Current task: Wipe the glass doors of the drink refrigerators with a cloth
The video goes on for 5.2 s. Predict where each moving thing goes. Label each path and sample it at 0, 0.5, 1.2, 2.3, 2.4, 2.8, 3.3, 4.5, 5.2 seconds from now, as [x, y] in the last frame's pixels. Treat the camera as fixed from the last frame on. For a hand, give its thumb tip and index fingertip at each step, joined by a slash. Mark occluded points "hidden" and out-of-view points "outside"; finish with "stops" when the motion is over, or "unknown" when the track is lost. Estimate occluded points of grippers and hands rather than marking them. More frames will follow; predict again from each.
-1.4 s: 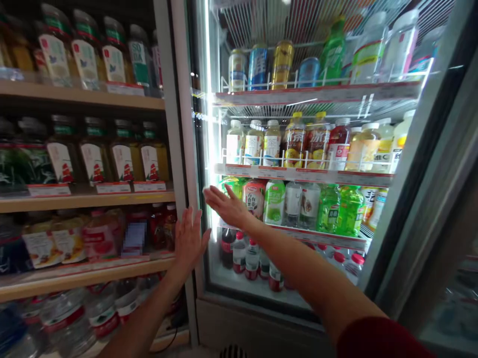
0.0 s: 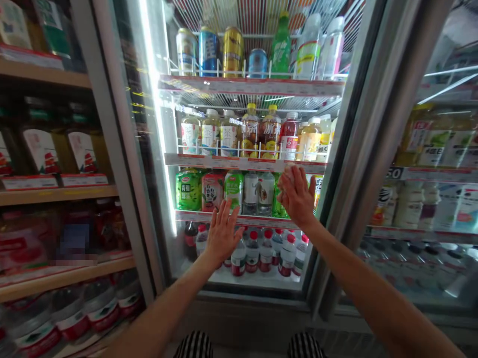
small pale wiping cloth: [287, 180] [307, 211] [271, 215] [198, 220] [191, 235] [162, 241] [152, 207] [255, 145] [316, 158]
left hand: [241, 228]/[238, 209] [261, 241]/[263, 221] [242, 259]/[245, 241] [180, 247]/[175, 231] [174, 247]/[169, 231] [154, 245]/[148, 229] [147, 233]/[140, 216] [216, 183]/[211, 165] [222, 181]/[214, 160]
right hand: [280, 204]/[276, 189] [303, 221]/[302, 207] [271, 241]/[261, 230] [206, 242]/[192, 235] [199, 245]/[186, 239] [168, 247]/[158, 241] [161, 219]/[149, 213] [250, 177]/[241, 161] [305, 172]/[309, 154]

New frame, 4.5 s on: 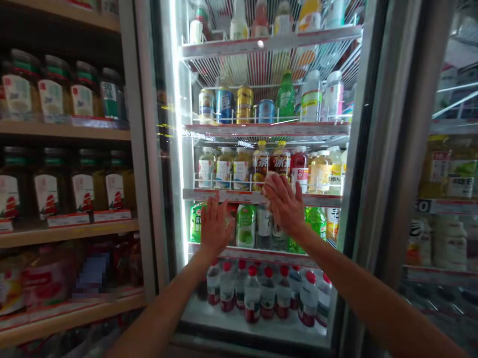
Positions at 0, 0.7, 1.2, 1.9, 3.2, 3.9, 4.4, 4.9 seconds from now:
small pale wiping cloth: [270, 183] [334, 197] [341, 180] [328, 172] [225, 171] [170, 164] [212, 155] [288, 128]
right hand: [266, 214]/[257, 200] [324, 210]/[325, 192] [320, 192]/[327, 173] [311, 186]/[315, 165] [230, 185]/[217, 169] [179, 179]/[165, 169] [221, 166]/[207, 152] [278, 150]/[274, 130]

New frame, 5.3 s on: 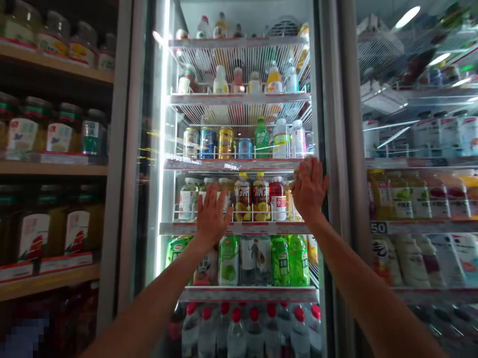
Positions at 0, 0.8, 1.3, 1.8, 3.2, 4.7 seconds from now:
small pale wiping cloth: [303, 170] [269, 171] [196, 184] [166, 161] [269, 203] [238, 233]
left hand: [230, 208]/[226, 190] [222, 208]/[217, 190] [170, 206]/[162, 190] [141, 208]/[133, 190] [239, 230]/[237, 210] [207, 282]/[204, 260]
right hand: [293, 185]/[294, 167] [264, 187]/[260, 170] [207, 192]/[195, 177] [166, 184]/[155, 172] [271, 222]/[260, 210] [240, 259]/[229, 248]

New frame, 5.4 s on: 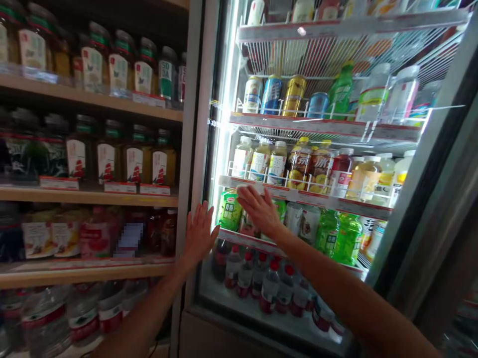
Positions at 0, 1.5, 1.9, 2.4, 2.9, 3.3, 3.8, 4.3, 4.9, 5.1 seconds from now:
small pale wiping cloth: [243, 194] [319, 206] [347, 218] [344, 273] [320, 257] [304, 243] [249, 268] [214, 238] [221, 253] [246, 269]
left hand: [217, 225]/[213, 207] [271, 234]/[271, 214] [292, 244]/[296, 224] [303, 274]/[307, 253] [287, 282]/[288, 261] [265, 276]/[266, 256] [227, 272]/[226, 253] [199, 271]/[198, 252] [204, 271]/[204, 252] [222, 273]/[223, 255]
right hand: [246, 214]/[235, 204] [314, 231]/[308, 216] [339, 240]/[334, 225] [350, 274]/[341, 261] [322, 278]/[313, 265] [301, 270]/[292, 258] [258, 272]/[245, 264] [220, 261]/[210, 252] [228, 268]/[216, 260] [255, 275]/[242, 268]

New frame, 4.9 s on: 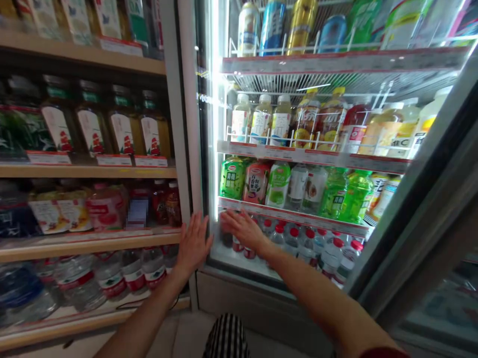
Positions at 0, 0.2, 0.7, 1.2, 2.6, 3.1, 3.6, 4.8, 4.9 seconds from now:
small pale wiping cloth: [226, 218] [252, 230] [310, 217] [362, 227] [423, 194] [445, 170] [372, 164] [353, 144] [360, 144]
left hand: [211, 234]/[209, 217] [229, 235]/[228, 218] [279, 239]/[281, 221] [295, 243]/[300, 224] [305, 199]/[312, 177] [298, 193]/[303, 171] [299, 186]/[303, 162] [366, 164]/[378, 141] [354, 165]/[372, 144]
right hand: [234, 230]/[222, 224] [261, 235]/[248, 229] [314, 237]/[305, 224] [354, 244]/[354, 230] [403, 208]/[423, 189] [400, 191]/[428, 170] [367, 179]/[373, 158] [384, 170]/[414, 144] [384, 173]/[408, 147]

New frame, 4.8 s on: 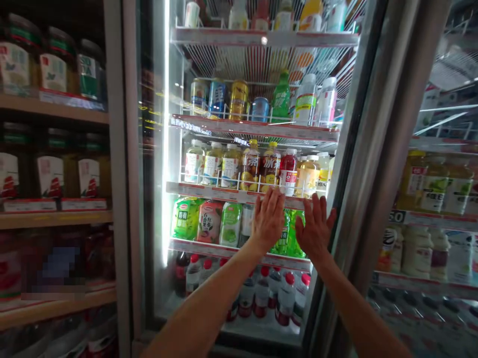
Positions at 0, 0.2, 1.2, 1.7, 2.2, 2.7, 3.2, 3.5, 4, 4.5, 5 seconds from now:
small pale wiping cloth: [272, 196] [278, 196] [156, 190] [158, 173] [164, 143] [227, 135] [156, 129] hidden hidden hidden hidden
left hand: [283, 213]/[287, 195] [276, 213]/[284, 197] [186, 197]/[175, 182] [177, 175]/[160, 163] [191, 151]/[176, 133] [227, 150]/[236, 134] [186, 130]/[183, 115] [282, 186]/[296, 172] [253, 152]/[257, 130] [222, 153]/[217, 132] [206, 172]/[202, 153]
right hand: [300, 216]/[310, 198] [300, 218]/[307, 201] [294, 210]/[298, 192] [309, 197]/[314, 178] [313, 190]/[319, 172] [309, 189]/[312, 172] [321, 180]/[332, 159] [324, 182]/[335, 162] [320, 182]/[330, 162] [301, 175]/[306, 154] [295, 179]/[299, 159]

